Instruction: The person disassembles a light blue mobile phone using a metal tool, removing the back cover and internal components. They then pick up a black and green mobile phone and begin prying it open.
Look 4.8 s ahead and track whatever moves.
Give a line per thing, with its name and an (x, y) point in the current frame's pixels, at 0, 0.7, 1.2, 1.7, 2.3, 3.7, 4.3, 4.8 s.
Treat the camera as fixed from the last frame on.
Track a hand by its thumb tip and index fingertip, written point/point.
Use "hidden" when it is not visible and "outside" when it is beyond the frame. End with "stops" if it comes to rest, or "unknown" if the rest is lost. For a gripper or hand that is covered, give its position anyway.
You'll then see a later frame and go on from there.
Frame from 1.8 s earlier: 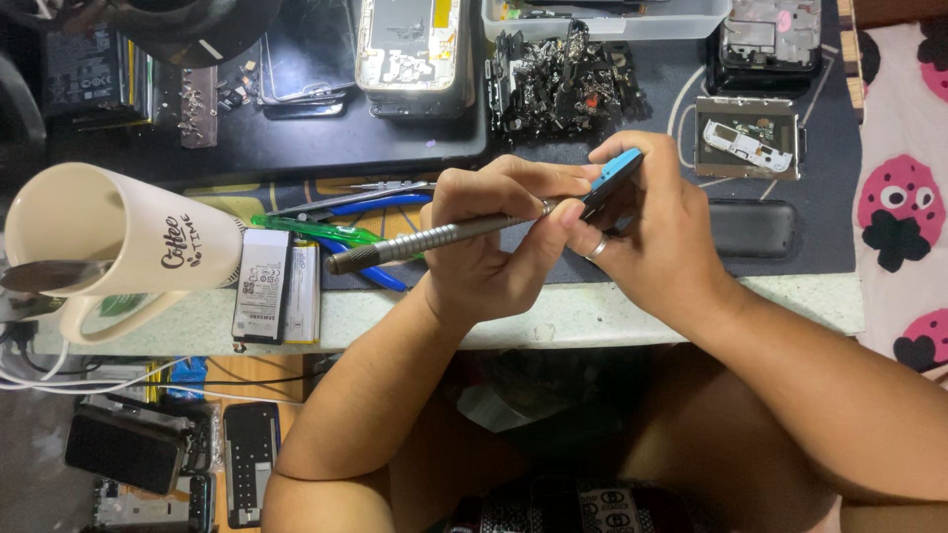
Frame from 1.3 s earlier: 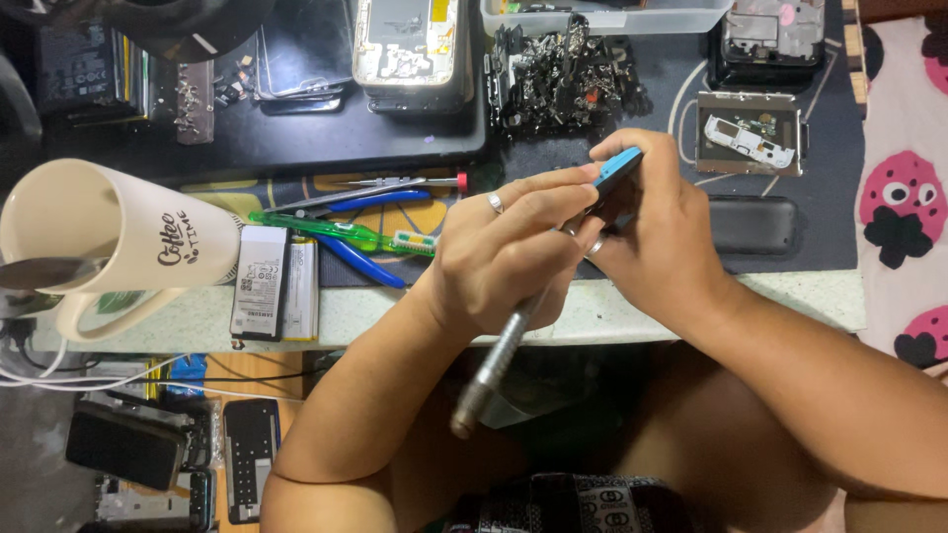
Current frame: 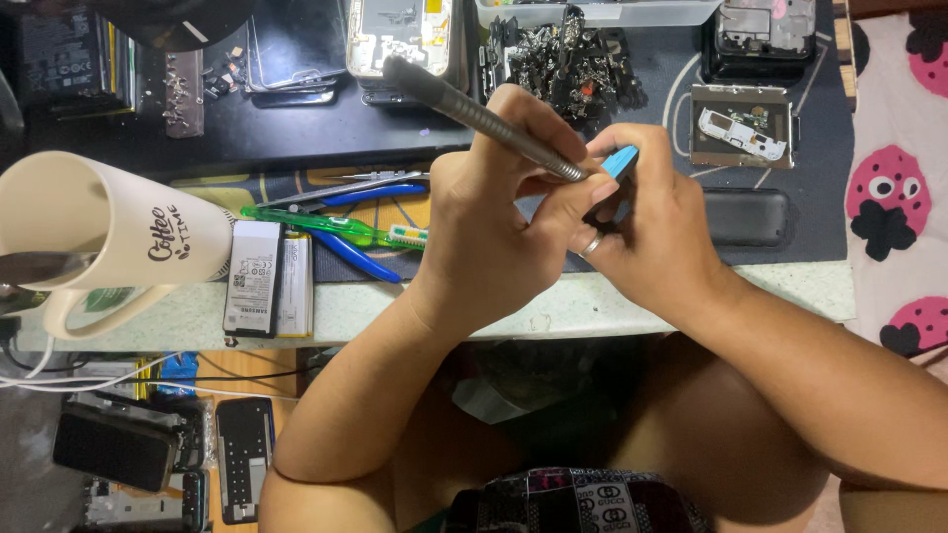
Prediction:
silver metal craft knife: (489, 123) (444, 216) (453, 212) (484, 226) (506, 170) (443, 293) (448, 306) (469, 208)
light blue mobile phone: (616, 169) (595, 176) (612, 172) (618, 184) (610, 179) (609, 211) (604, 211) (654, 164)
left hand: (608, 173)/(567, 145) (564, 191)/(538, 180) (580, 197)/(546, 182) (599, 198)/(576, 190) (593, 183)/(557, 157) (483, 218)/(481, 208) (481, 232)/(476, 216) (560, 122)/(557, 104)
right hand: (562, 217)/(605, 144) (551, 231)/(591, 113) (631, 187)/(620, 168) (614, 190)/(624, 184) (587, 224)/(626, 189) (650, 129)/(590, 145) (626, 119)/(577, 139) (709, 66)/(647, 77)

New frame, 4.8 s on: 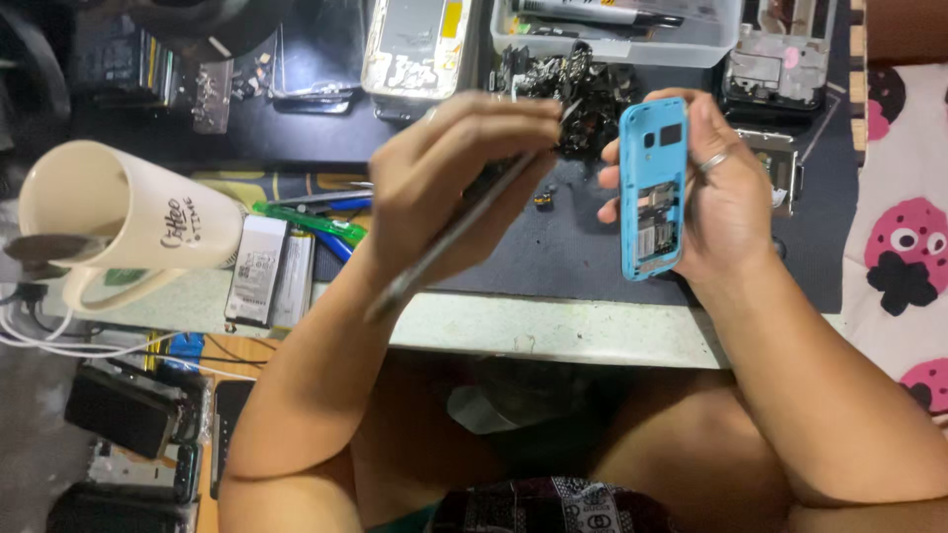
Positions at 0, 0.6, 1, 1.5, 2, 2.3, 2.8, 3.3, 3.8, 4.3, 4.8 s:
silver metal craft knife: (462, 222) (522, 220) (516, 221) (497, 244) (498, 249) (497, 250) (529, 306) (489, 244) (518, 296) (553, 312) (489, 249)
light blue mobile phone: (653, 190) (685, 157) (662, 133) (679, 142) (679, 143) (680, 144) (685, 147) (685, 153) (684, 151) (678, 149) (694, 140)
left hand: (557, 146)/(552, 130) (617, 218)/(613, 198) (614, 214)/(601, 195) (607, 203)/(599, 181) (605, 213)/(599, 194) (603, 212)/(597, 198) (593, 219)/(600, 196) (598, 212)/(587, 201) (602, 205)/(591, 207) (599, 205)/(594, 202) (595, 212)/(587, 199)
right hand: (712, 99)/(653, 105) (788, 89)/(716, 76) (741, 98)/(716, 72) (701, 133)/(694, 53) (690, 147)/(690, 49) (682, 150)/(698, 47) (639, 158)/(699, 93) (650, 167)/(696, 98) (649, 164)/(688, 99) (634, 163)/(698, 108) (696, 133)/(707, 60)

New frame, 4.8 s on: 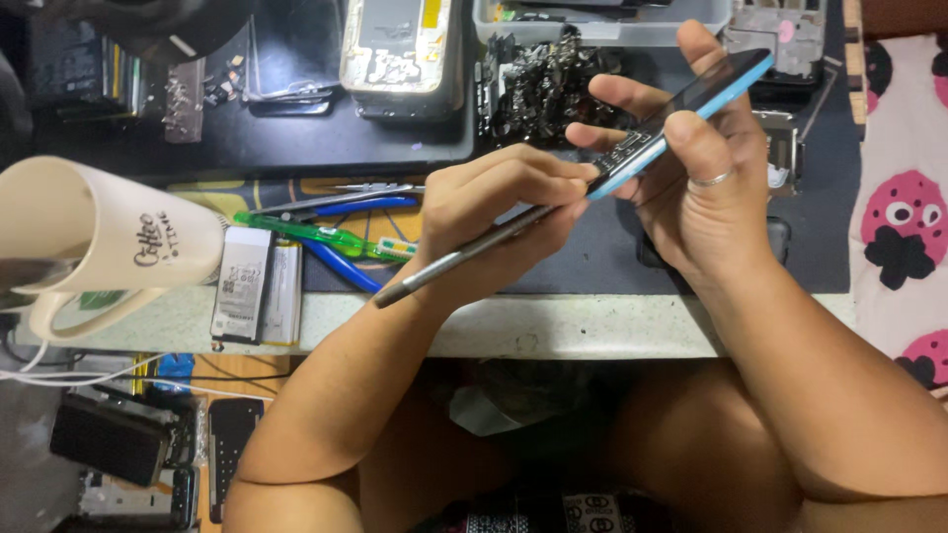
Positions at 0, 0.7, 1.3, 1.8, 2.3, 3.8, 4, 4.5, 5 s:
silver metal craft knife: (470, 252) (460, 259) (500, 319) (526, 318) (504, 320) (505, 328) (519, 336) (544, 341) (461, 257)
light blue mobile phone: (677, 123) (681, 124) (695, 126) (692, 124) (694, 124) (685, 138) stops
black phone front cover with keypad: (671, 114) (675, 115) (690, 116) (686, 116) (687, 114) (679, 128) stops
left hand: (577, 206)/(567, 193) (581, 218)/(561, 210) (576, 205)/(557, 218) (580, 213)/(574, 210) (578, 203)/(575, 205) (575, 220)/(565, 230) (579, 223)/(561, 232) (584, 224)/(571, 229) (579, 211)/(559, 210)
right hand: (679, 116)/(687, 36) (685, 118)/(692, 32) (671, 135)/(723, 67) (644, 147)/(717, 62) (646, 148)/(717, 68) (652, 151)/(693, 75) (644, 154)/(699, 81) (632, 157)/(700, 91) (621, 164)/(706, 88)

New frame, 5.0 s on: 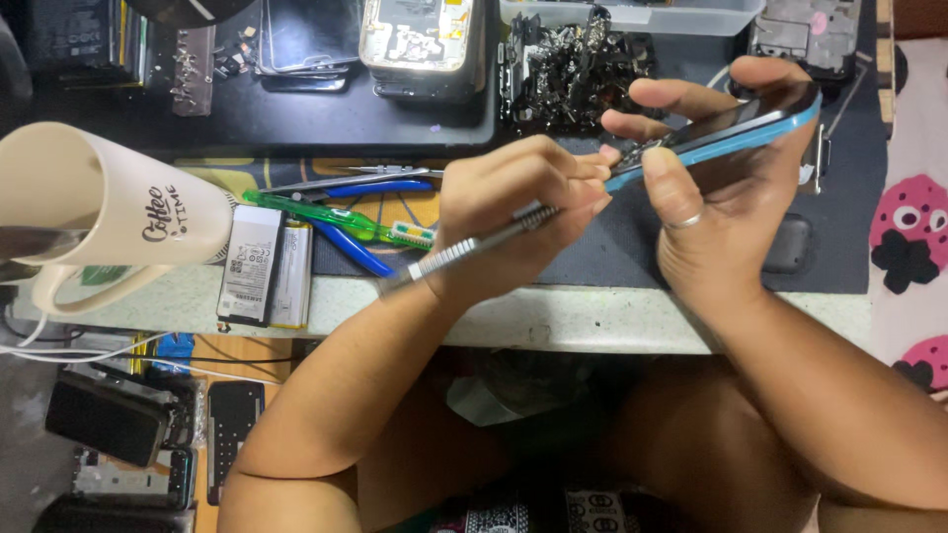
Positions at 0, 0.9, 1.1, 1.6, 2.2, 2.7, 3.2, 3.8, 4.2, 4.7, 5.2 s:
silver metal craft knife: (477, 244) (474, 198) (452, 141) (486, 124) (483, 270) (501, 281) (474, 259) (489, 289) (367, 210) (411, 214) (411, 266)
light blue mobile phone: (711, 138) (713, 127) (700, 132) (681, 145) (757, 110) (749, 119) (749, 131) (721, 129) (589, 145) (560, 192) (605, 161)
black phone front cover with keypad: (707, 127) (707, 118) (695, 121) (677, 139) (752, 101) (745, 108) (744, 120) (715, 119) (679, 127) (634, 137) (589, 147)
left hand: (601, 203)/(582, 200) (587, 211)/(570, 169) (575, 194)/(538, 160) (577, 197)/(543, 164) (591, 199)/(559, 191) (604, 205)/(576, 200) (596, 216)/(564, 197) (590, 208)/(558, 207) (499, 155)/(445, 146) (540, 168)/(507, 157) (544, 199)/(502, 188)
right hand: (649, 157)/(740, 83) (668, 167)/(721, 34) (630, 187)/(680, 63) (615, 211)/(647, 63) (667, 142)/(755, 41) (659, 158)/(752, 58) (671, 175)/(752, 57) (682, 151)/(703, 60) (574, 220)/(547, 237) (513, 228)/(555, 117) (561, 187)/(625, 108)

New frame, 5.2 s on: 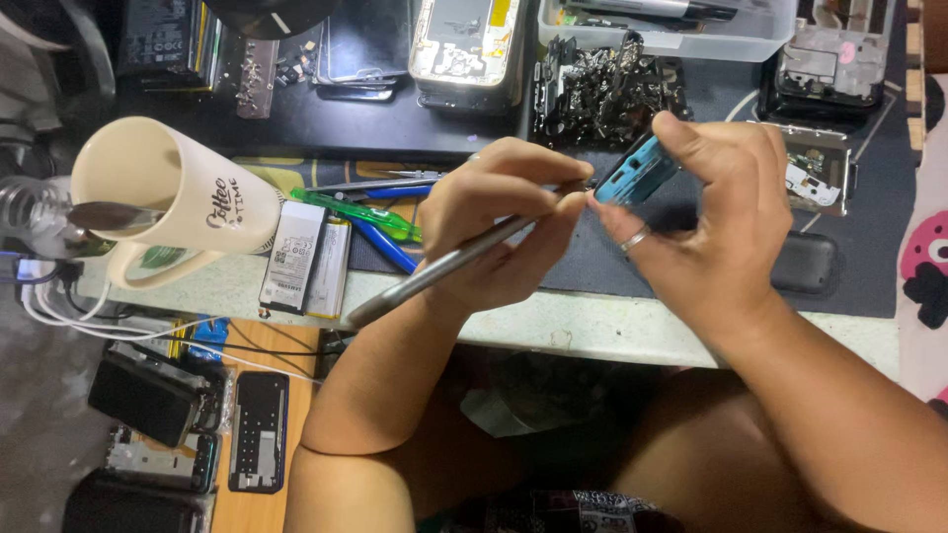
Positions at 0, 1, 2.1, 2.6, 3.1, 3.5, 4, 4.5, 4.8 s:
silver metal craft knife: (456, 259) (474, 273) (480, 261) (463, 151) (471, 219) (478, 233) (506, 277) (456, 181) (472, 233)
light blue mobile phone: (638, 173) (623, 186) (619, 186) (607, 200) (631, 182) (643, 181) (637, 189) (618, 200) (619, 198)
black phone front cover with keypad: (624, 160) (615, 175) (608, 175) (597, 190) (619, 167) (630, 165) (626, 171) (604, 185) (606, 177)
left hand: (582, 204)/(545, 191) (600, 214)/(558, 207) (594, 196)/(561, 200) (576, 171)/(533, 165) (587, 193)/(551, 190) (597, 202)/(558, 194) (607, 216)/(572, 217) (587, 183)/(546, 174) (591, 196)/(555, 193)
right hand: (593, 198)/(661, 125) (613, 199)/(646, 145) (610, 198)/(630, 148) (606, 219)/(632, 163) (618, 200)/(650, 145) (602, 210)/(671, 146) (588, 205)/(659, 154) (582, 214)/(633, 166) (579, 207)/(627, 164)

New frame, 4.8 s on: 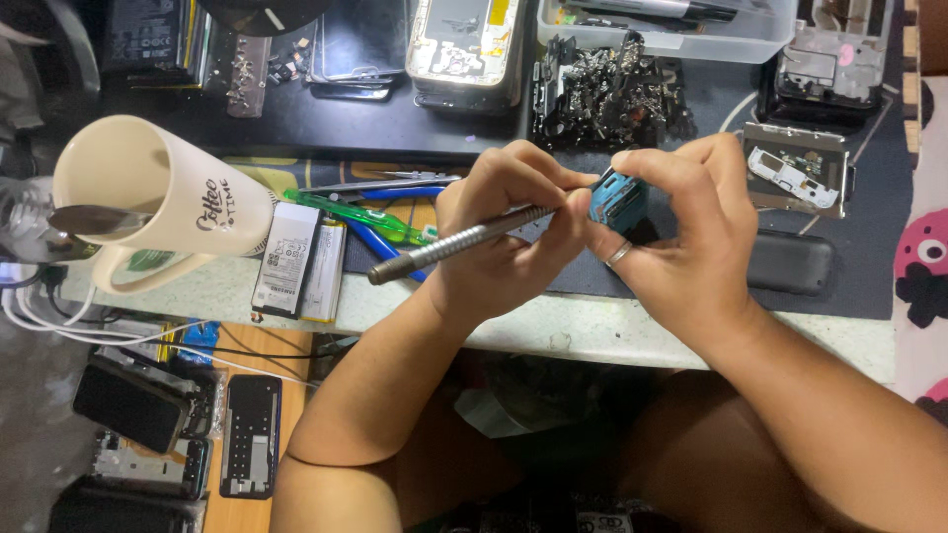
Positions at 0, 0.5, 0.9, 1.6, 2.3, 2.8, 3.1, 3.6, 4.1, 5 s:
silver metal craft knife: (471, 237) (502, 318) (478, 294) (469, 238) (511, 288) (467, 214) (418, 175) (411, 154) (460, 172) (538, 129)
light blue mobile phone: (618, 201) (612, 202) (610, 209) (627, 189) (633, 184) (660, 185) (681, 180) (689, 197) (713, 160) (599, 200)
black phone front cover with keypad: (604, 181) (602, 179) (598, 180) (612, 178) (618, 161) (603, 175) (579, 165) (586, 189) (583, 248) (583, 248)
left hand: (590, 200)/(554, 196) (593, 221)/(559, 233) (591, 216)/(557, 227) (589, 201)/(549, 206) (607, 201)/(577, 214) (564, 162)/(533, 170) (519, 137)/(492, 137) (519, 140)/(491, 140) (563, 157)/(541, 164) (594, 136)/(599, 121)
right hand: (578, 210)/(626, 167) (576, 217)/(623, 172) (575, 220)/(614, 177) (585, 211)/(647, 164) (602, 222)/(655, 144) (648, 201)/(698, 112) (702, 162)/(704, 90) (700, 145)/(682, 112) (722, 138)/(768, 52) (605, 235)/(596, 184)

